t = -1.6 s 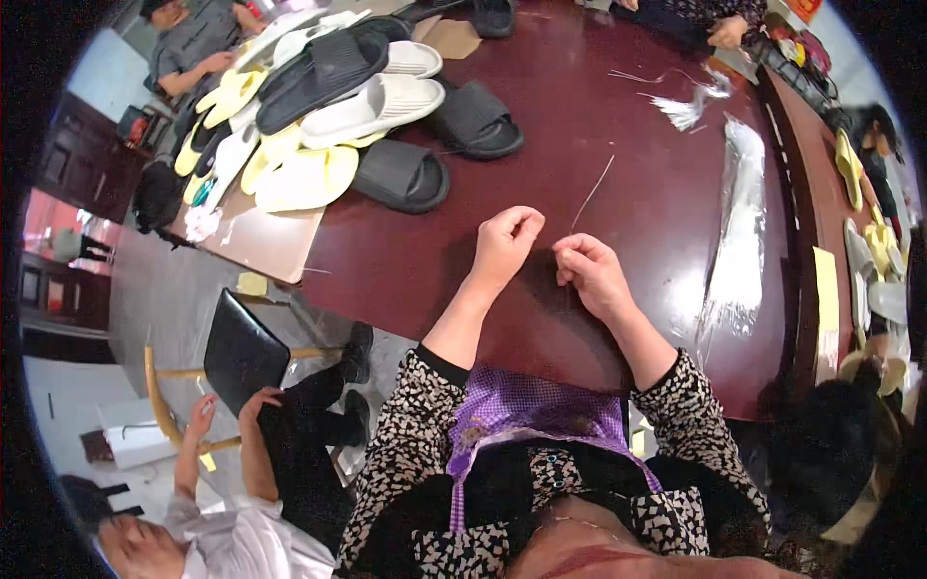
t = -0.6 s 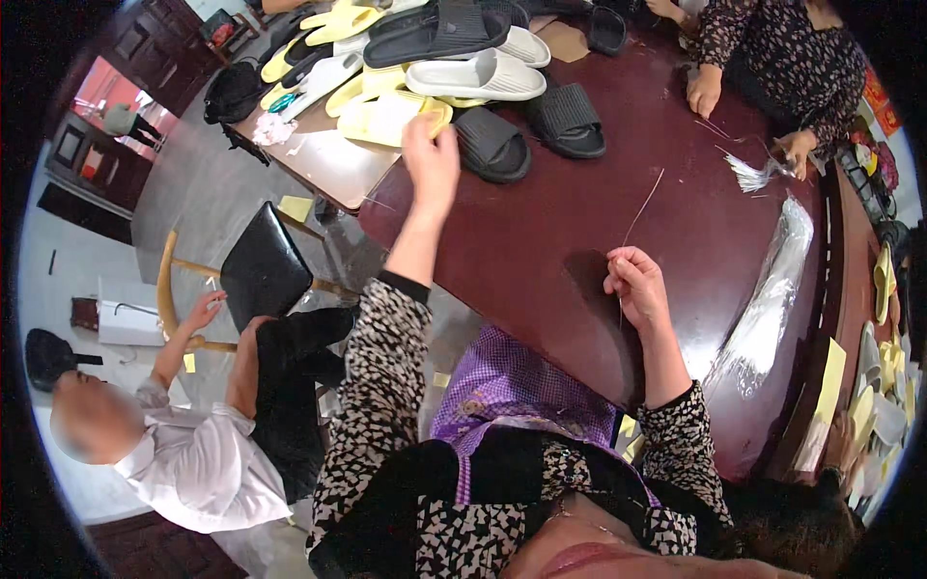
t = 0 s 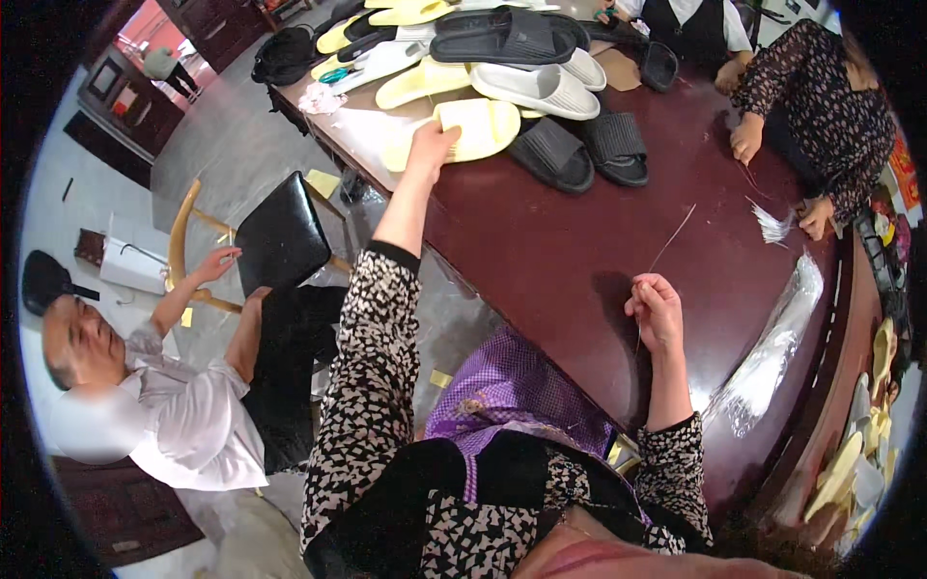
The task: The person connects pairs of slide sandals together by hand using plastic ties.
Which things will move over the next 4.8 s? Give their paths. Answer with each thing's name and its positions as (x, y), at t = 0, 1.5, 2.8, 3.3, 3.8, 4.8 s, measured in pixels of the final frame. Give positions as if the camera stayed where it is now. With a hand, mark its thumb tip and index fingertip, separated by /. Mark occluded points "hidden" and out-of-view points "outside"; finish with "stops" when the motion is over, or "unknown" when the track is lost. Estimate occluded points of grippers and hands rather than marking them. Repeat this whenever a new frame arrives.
thin clear plastic tie: (650, 271) hidden (655, 226) (630, 207) (606, 189) hidden
yellow slide sandal: (453, 135) (614, 239) (615, 270) (615, 261) (606, 257) (610, 251)
yellow slide sandal: (422, 84) (513, 236) (543, 258) (555, 259) (553, 258) (567, 287)
left hand: (459, 128)/(457, 127) (643, 274)/(649, 255) (497, 305)/(496, 287) (518, 310)/(520, 293) (540, 283)/(541, 270) (549, 274)/(553, 268)
right hand: (643, 283)/(639, 282) (688, 264)/(679, 261) (647, 265)/(643, 259) (593, 258)/(607, 254) (600, 243)/(611, 251) (625, 262)/(634, 268)

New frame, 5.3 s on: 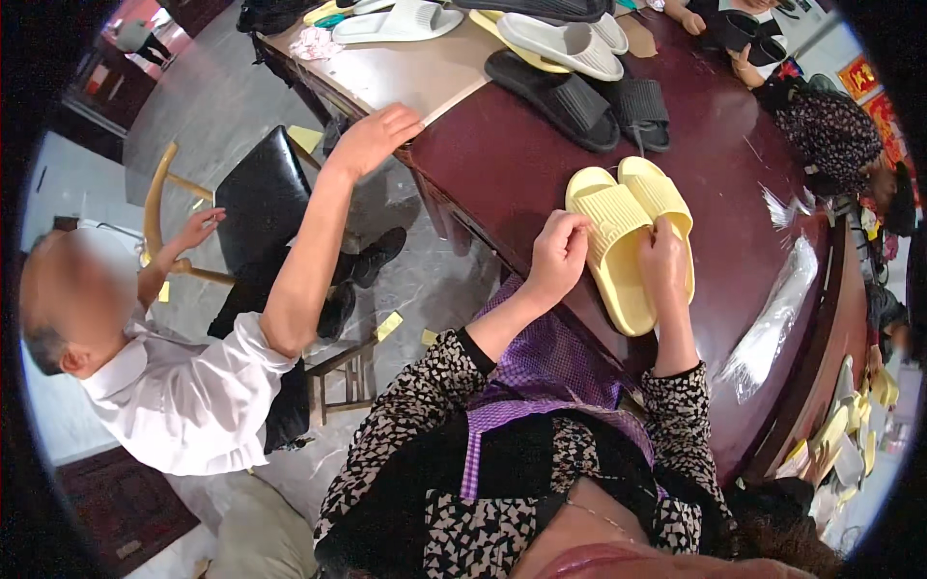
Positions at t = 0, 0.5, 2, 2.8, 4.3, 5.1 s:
yellow slide sandal: (663, 218) (662, 215) (862, 369) (851, 403) stops
yellow slide sandal: (613, 249) (609, 247) (838, 372) (830, 391) stops
left hand: (583, 228)/(587, 222) (579, 229)/(583, 222) (560, 222)/(564, 216) (569, 222)/(573, 217) unknown

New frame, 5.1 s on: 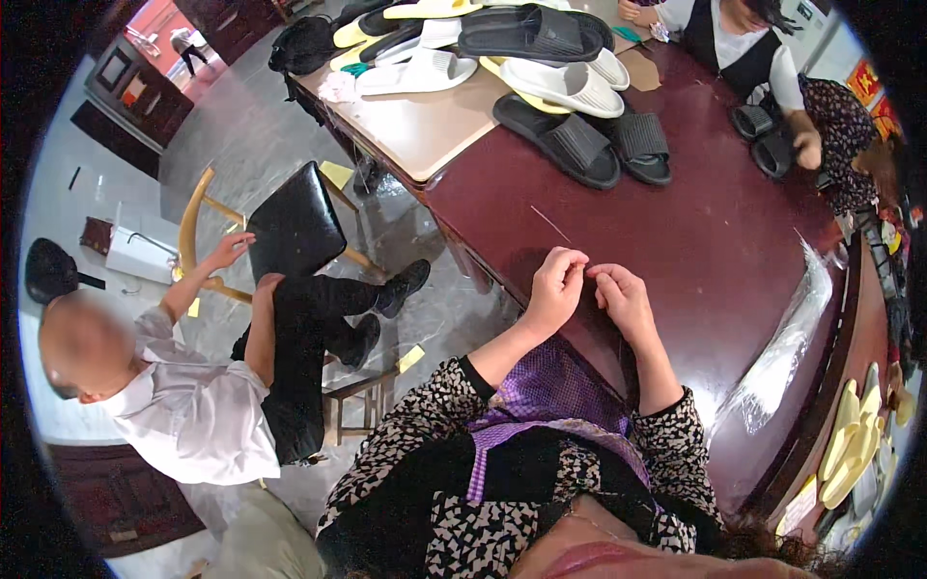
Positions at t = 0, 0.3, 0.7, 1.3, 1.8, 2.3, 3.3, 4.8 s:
thin clear plastic tie: (579, 253) (581, 254) (581, 258) (614, 248) (624, 246) (672, 258) (651, 190) hidden
black slide sandal: (559, 140) (559, 140) (559, 140) (561, 140) (550, 149) (586, 224) (593, 282) (613, 291)
black slide sandal: (640, 145) (640, 145) (640, 145) (640, 145) (640, 145) (640, 145) (666, 235) (645, 251)
left hand: (579, 265)/(582, 260) (579, 265)/(582, 260) (578, 264)/(580, 260) (552, 147)/(545, 127) (560, 143)/(549, 137) (597, 231)/(580, 226) (600, 303)/(593, 289) (565, 259)/(570, 241)
right hand: (600, 275)/(591, 274) (600, 275)/(590, 275) (599, 275)/(589, 275) (617, 260)/(608, 262) (629, 252)/(621, 252) (677, 247)/(670, 244) (679, 201)/(676, 197) (668, 246)/(665, 241)

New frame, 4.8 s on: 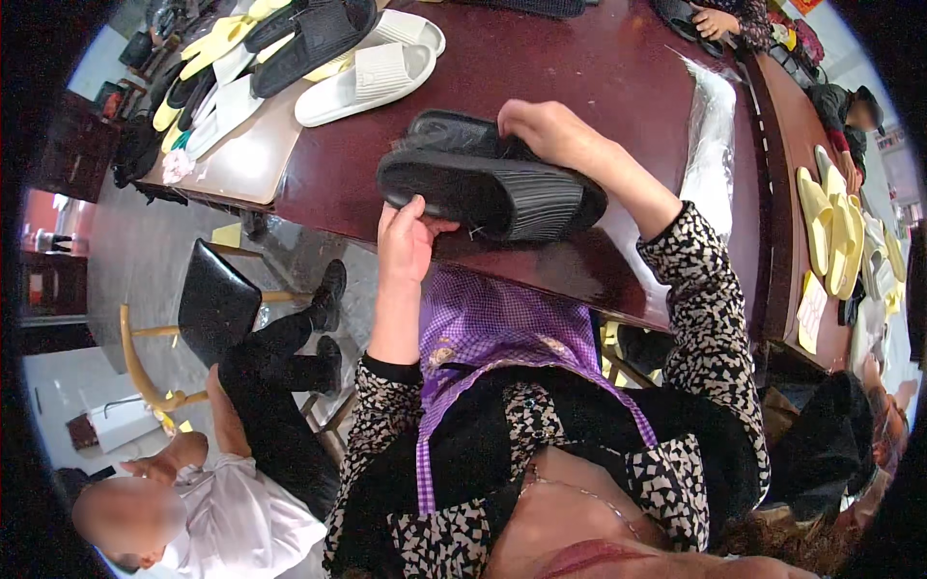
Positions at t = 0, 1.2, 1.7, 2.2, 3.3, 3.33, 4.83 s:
thin clear plastic tie: hidden (516, 74) (530, 83) (474, 131) (447, 169) (445, 168) hidden
black slide sandal: (485, 195) (473, 194) (431, 190) (438, 184) (458, 207) (461, 203) hidden
black slide sandal: (478, 142) (522, 132) (523, 114) (510, 175) (491, 151) (497, 149) hidden
left hand: (417, 194)/(416, 174) (414, 182)/(428, 179) (399, 185)/(425, 171) (428, 185)/(435, 167) (381, 198)/(382, 184) (381, 197)/(382, 184) (406, 200)/(402, 187)
right hand: (511, 124)/(506, 121) (540, 80)/(535, 75) (562, 59)/(554, 54) (517, 133)/(512, 126) (483, 166)/(483, 158) (486, 165)/(486, 156) (822, 102)/(823, 91)

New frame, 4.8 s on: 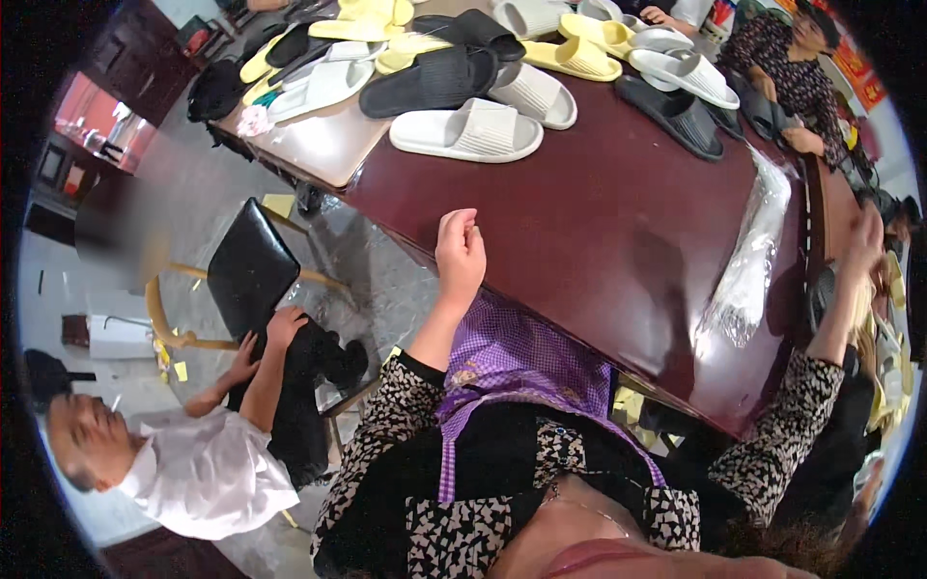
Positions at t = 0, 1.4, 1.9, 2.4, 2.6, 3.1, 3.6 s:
thin clear plastic tie: hidden (562, 213) (560, 211) (583, 194) (562, 210) hidden hidden
black slide sandal: (430, 83) (461, 76) outside (508, 163) (500, 215) (467, 268) (514, 272)
black slide sandal: (471, 33) (471, 33) (524, 6) (469, 118) (450, 153) (462, 173) (531, 197)
left hand: (475, 226)/(474, 212) (456, 82)/(451, 85) (413, 10)/(413, 13) (435, 179)/(433, 171) (452, 235)/(451, 224) (475, 264)/(470, 249) (540, 276)/(532, 254)
right hand: (864, 210)/(867, 199) (566, 226)/(558, 231) (564, 224)/(553, 229) (588, 202)/(575, 200) (564, 183)/(551, 188) (552, 171)/(546, 178) (623, 205)/(615, 212)

